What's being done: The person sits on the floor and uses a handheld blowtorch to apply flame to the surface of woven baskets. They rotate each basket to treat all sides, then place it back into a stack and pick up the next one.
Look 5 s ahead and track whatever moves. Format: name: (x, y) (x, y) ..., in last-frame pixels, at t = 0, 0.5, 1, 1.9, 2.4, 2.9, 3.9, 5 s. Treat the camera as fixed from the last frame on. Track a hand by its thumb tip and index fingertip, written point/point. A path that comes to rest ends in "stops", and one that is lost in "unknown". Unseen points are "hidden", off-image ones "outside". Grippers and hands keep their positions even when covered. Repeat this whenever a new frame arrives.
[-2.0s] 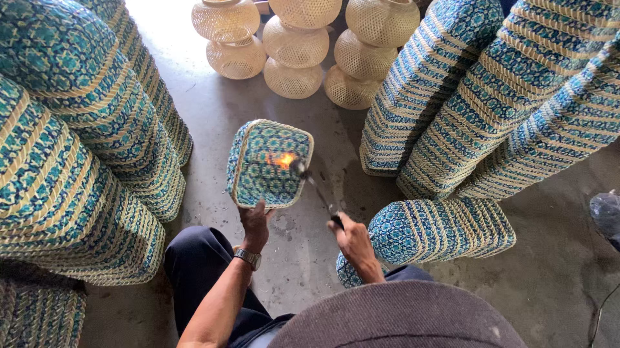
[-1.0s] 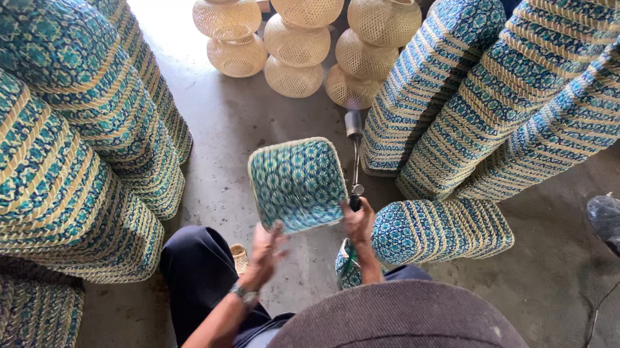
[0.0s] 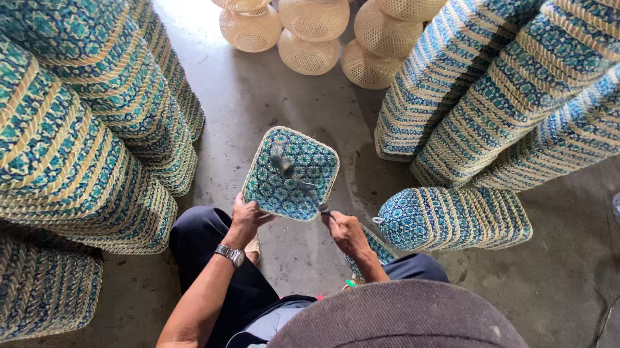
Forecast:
handheld gas blowtorch: (310, 193) (303, 185) (326, 180) (343, 167) (350, 172) (348, 175) (335, 190) (333, 186)
blue patterned woven basket: (291, 174) (284, 178) (281, 173) (274, 156) (272, 149) (267, 144) (284, 146) (300, 151)
left hand: (259, 202)/(258, 188) (255, 201)/(245, 182) (251, 199)/(245, 182) (242, 185)/(231, 168) (245, 185)/(239, 169) (244, 184)/(241, 170) (257, 186)/(248, 167) (266, 187)/(268, 177)
right hand: (325, 216)/(326, 219) (324, 213)/(328, 213) (342, 208)/(343, 209) (359, 194)/(360, 207) (367, 202)/(366, 206) (367, 203)/(362, 206) (353, 215)/(350, 214) (343, 212)/(347, 212)

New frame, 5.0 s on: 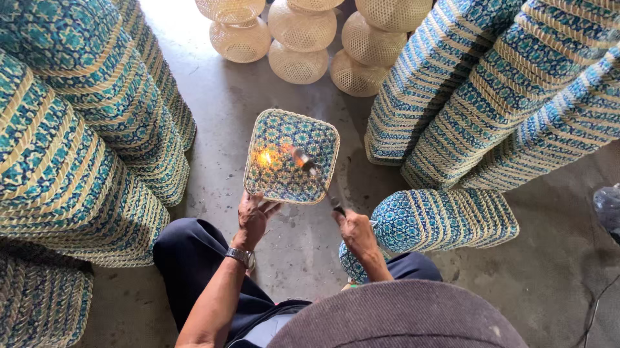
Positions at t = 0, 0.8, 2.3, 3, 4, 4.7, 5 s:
handheld gas blowtorch: (325, 189) (357, 179) (361, 176) (337, 188) (355, 188) (356, 191) (348, 193)
blue patterned woven basket: (292, 157) (280, 163) (263, 175) (245, 180) (235, 166) (230, 138) (234, 127)
left hand: (259, 193)/(261, 182) (250, 195)/(256, 189) (247, 190)/(247, 190) (210, 170)/(208, 170) (173, 159)/(182, 175) (185, 163)/(202, 154) (196, 157)/(216, 149)
right hand: (335, 214)/(339, 215) (365, 210)/(365, 226) (369, 210)/(368, 222) (365, 216)/(369, 231) (386, 220)/(384, 235) (385, 223)/(385, 238) (374, 224)/(375, 239)

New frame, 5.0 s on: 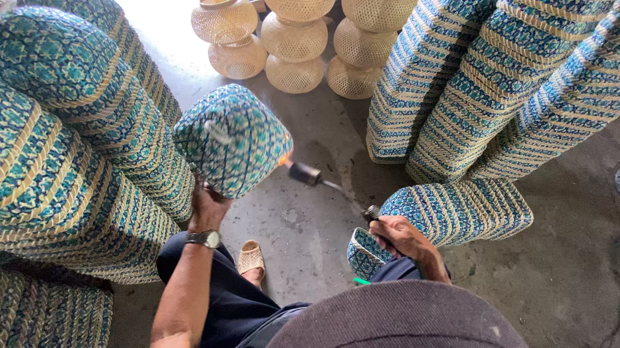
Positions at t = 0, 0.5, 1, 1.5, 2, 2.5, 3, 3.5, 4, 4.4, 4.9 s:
handheld gas blowtorch: (346, 194) (344, 190) (350, 183) (333, 189) (326, 192) (322, 204) (326, 207) (343, 193) (348, 188) (356, 182) (376, 170)
blue patterned woven basket: (232, 140) (238, 146) (246, 158) (257, 178) (268, 180) (250, 181) (250, 177) (247, 164) (245, 160) (255, 151) (196, 225)
left hand: (199, 171)/(217, 162) (203, 175)/(214, 171) (202, 172)/(209, 184) (223, 180)/(224, 186) (247, 198)/(254, 192) (241, 191)/(242, 191) (226, 188)/(230, 182) (207, 177)/(215, 171) (194, 178)/(201, 171) (217, 177)/(223, 169) (184, 262)/(182, 253)
right hand: (373, 223)/(376, 237) (368, 219)/(371, 235) (374, 214)/(374, 229) (361, 215)/(367, 229) (351, 220)/(355, 232) (348, 229)/(355, 242) (352, 228)/(359, 242) (370, 221)/(374, 239) (373, 213)/(374, 229) (384, 215)/(375, 218) (384, 203)/(386, 200)

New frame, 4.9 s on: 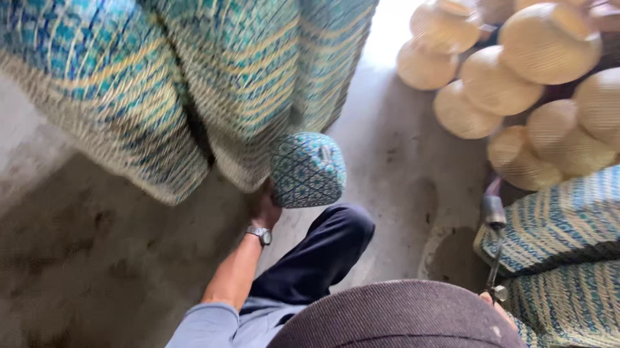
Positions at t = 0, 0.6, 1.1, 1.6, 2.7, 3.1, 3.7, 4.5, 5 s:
handheld gas blowtorch: (496, 259) (465, 236) (456, 235) (452, 236) (470, 229) (536, 258) (523, 269) (484, 258) (478, 254)
blue patterned woven basket: (307, 170) (220, 224) (220, 207) (219, 208) (203, 191) stops
blue patterned woven basket: (397, 308) (397, 308) (397, 308) (397, 308) (397, 308) (397, 308) (380, 290) (388, 172) (372, 160)
left hand: (278, 189)/(281, 181) (219, 235)/(214, 237) (221, 209)/(189, 217) (228, 212)/(196, 203) (258, 183)/(236, 161) (397, 220)/(410, 201) (394, 290)/(392, 288) (401, 139)/(389, 145) (369, 120)/(351, 134)
right hand: (479, 292)/(480, 290) (464, 263)/(465, 264) (440, 212)/(441, 216) (428, 190)/(430, 194) (457, 267)/(450, 272) (509, 280)/(503, 287) (500, 293)/(494, 296) (485, 295)/(477, 312) (483, 298)/(474, 315)

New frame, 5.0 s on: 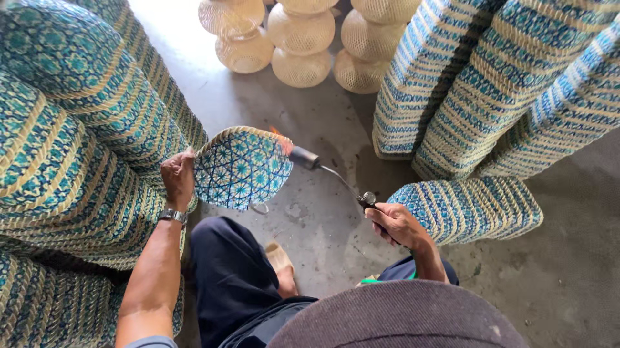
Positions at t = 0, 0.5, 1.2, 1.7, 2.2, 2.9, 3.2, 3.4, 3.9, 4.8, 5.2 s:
handheld gas blowtorch: (344, 182) (346, 190) (347, 194) (331, 207) (323, 200) (339, 189) (342, 186) (338, 185) (327, 196) (320, 206) (335, 198)
blue patterned woven basket: (243, 168) (238, 165) (235, 151) (234, 137) (238, 143) (239, 153) (242, 163) (247, 170) (259, 172) (253, 160) (255, 162)
left hand: (188, 148)/(186, 169) (182, 161)/(178, 172) (192, 164)/(205, 159) (210, 167)/(220, 156) (211, 179)/(223, 165) (186, 166)/(197, 177) (186, 162)/(196, 173) (194, 162)/(199, 182) (217, 169)/(220, 180) (235, 174)/(238, 169) (225, 176)/(231, 170)
right hand: (369, 211)/(375, 227) (375, 221)/(373, 232) (375, 224)/(374, 237) (358, 233)/(365, 246) (347, 230)/(352, 243) (361, 220)/(367, 236) (362, 215)/(367, 230) (362, 214)/(365, 228) (352, 221)/(357, 234) (344, 231)/(349, 241) (354, 222)/(358, 234)

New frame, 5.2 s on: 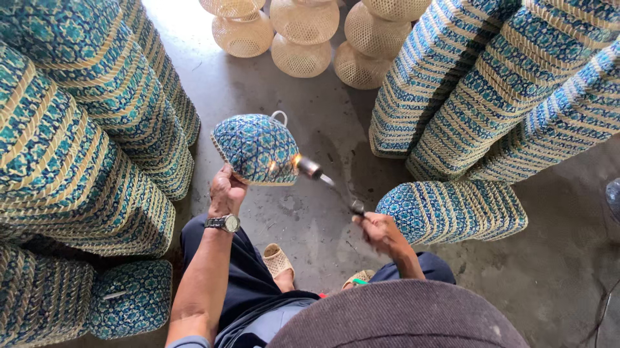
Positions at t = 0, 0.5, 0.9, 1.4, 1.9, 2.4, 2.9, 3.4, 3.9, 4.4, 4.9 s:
handheld gas blowtorch: (339, 191) (351, 189) (359, 177) (350, 177) (358, 166) (335, 150) (345, 153) (359, 165) (379, 158) (362, 157) (311, 201)
blue patterned woven basket: (255, 150) (255, 137) (260, 146) (250, 129) (262, 134) (287, 153) (282, 157) (288, 155) (311, 187) (318, 227) (298, 182)
left hand: (226, 163)/(232, 156) (211, 158)/(217, 152) (220, 149)/(227, 146) (248, 168)/(253, 163) (250, 190)/(259, 178) (267, 205)/(274, 196) (263, 208)/(272, 197) (278, 211)/(289, 197) (320, 235)/(316, 215) (281, 205)/(286, 191) (258, 196)/(265, 190)
right hand: (356, 217)/(360, 229) (373, 217)/(376, 234) (383, 206)/(382, 220) (370, 207)/(378, 221) (374, 194)/(383, 210) (355, 177)/(360, 189) (361, 183)/(365, 194) (354, 200)/(358, 210) (359, 190)/(363, 195) (358, 196)/(364, 200) (333, 222)/(340, 237)

